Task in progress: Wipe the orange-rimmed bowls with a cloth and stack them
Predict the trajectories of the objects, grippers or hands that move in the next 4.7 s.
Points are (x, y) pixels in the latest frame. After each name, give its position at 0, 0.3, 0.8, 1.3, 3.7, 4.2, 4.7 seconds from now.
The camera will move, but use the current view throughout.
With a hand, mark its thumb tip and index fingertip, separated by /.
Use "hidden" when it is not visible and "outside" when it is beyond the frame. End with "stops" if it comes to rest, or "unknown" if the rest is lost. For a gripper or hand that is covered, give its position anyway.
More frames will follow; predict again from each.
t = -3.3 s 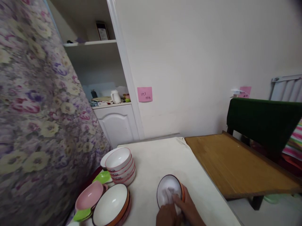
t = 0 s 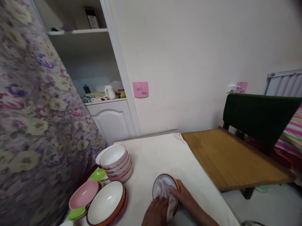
orange bowl with white interior: (166, 190) (168, 190) (167, 190) (166, 187) (174, 189) (172, 194) (166, 201)
white wiping cloth: (166, 194) (170, 195) (169, 193) (167, 187) hidden hidden (155, 210)
left hand: (168, 215)/(172, 204) (175, 213)/(175, 202) (175, 212)/(176, 201) (181, 212)/(176, 190) unknown
right hand: (171, 187)/(171, 180) (174, 186)/(172, 179) (172, 188)/(172, 180) (172, 185)/(171, 180) (182, 186)/(184, 171) (180, 189)/(179, 176) (173, 196)/(170, 181)

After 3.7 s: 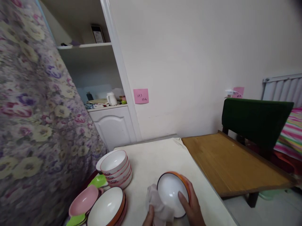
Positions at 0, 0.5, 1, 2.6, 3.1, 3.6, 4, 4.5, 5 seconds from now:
orange bowl with white interior: (173, 194) (171, 200) (166, 207) (161, 207) (163, 208) (162, 207) (160, 203) (160, 203) (164, 206)
white wiping cloth: hidden hidden (155, 216) (146, 208) (147, 208) (148, 208) (147, 211) (148, 210) (150, 205)
right hand: (182, 191)/(184, 176) (179, 194)/(179, 181) (172, 201)/(170, 187) (166, 220)/(164, 191) (169, 221)/(164, 195) (168, 221)/(163, 194) (166, 216)/(165, 190) (167, 217)/(164, 190) (170, 216)/(164, 192)

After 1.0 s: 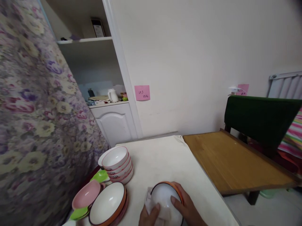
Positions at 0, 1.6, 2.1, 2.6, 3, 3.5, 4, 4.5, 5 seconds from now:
orange bowl with white interior: (167, 203) (162, 202) (164, 204) (163, 203) (161, 199) (161, 199) (165, 201) (164, 202) (169, 203)
white wiping cloth: (156, 211) (147, 203) (148, 203) (149, 203) (148, 206) (149, 205) (151, 200) (152, 198) (156, 198)
left hand: (159, 202)/(154, 192) (154, 198)/(148, 190) unknown
right hand: (173, 197)/(171, 183) (167, 215)/(165, 187) (170, 216)/(165, 191) (169, 217)/(164, 190) (167, 212)/(166, 186) (168, 212)/(165, 186) (170, 211)/(165, 188) (171, 213)/(164, 190) (176, 219)/(168, 194)

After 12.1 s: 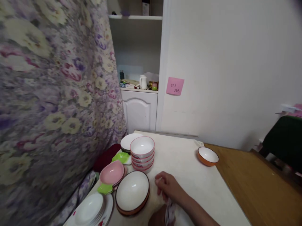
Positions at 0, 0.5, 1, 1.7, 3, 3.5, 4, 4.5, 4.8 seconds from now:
orange bowl with white interior: (133, 191) (132, 193) (167, 187) (198, 202) (198, 207) (199, 208) (199, 208) (198, 199) (198, 199)
white wiping cloth: hidden (169, 218) (169, 215) (172, 224) (177, 224) (171, 223) (168, 218) (194, 206) (188, 207)
right hand: (156, 180)/(156, 179) (148, 186)/(144, 179) (171, 193)/(169, 192) (206, 212)/(202, 197) (206, 209)/(204, 196) (207, 210)/(204, 197) (207, 207)/(205, 197) (206, 202)/(203, 194) (208, 200)/(203, 194)

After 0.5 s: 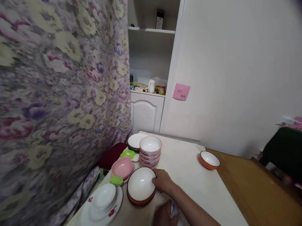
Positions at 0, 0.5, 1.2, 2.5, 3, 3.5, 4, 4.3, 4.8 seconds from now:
orange bowl with white interior: (142, 185) (175, 181) (201, 198) (201, 203) (202, 202) (202, 203) (201, 195) (202, 195) (202, 191)
white wiping cloth: (174, 211) (174, 208) (178, 214) (183, 213) (177, 213) (175, 208) (198, 201) (192, 203) (192, 200)
left hand: (175, 216)/(178, 207) (177, 212)/(179, 206) (178, 204)/(178, 197) (180, 217)/(180, 204) (174, 223)/(177, 206) (171, 192)/(168, 187) (203, 224)/(201, 204) outside/(210, 210) (210, 217)/(208, 208)
right hand: (156, 181)/(151, 175) (179, 185)/(176, 186) (209, 207)/(205, 195) (208, 204)/(207, 194) (210, 205)/(207, 195) (210, 203)/(207, 195) (209, 198)/(205, 192) (210, 196)/(205, 192) (210, 195)/(205, 187)

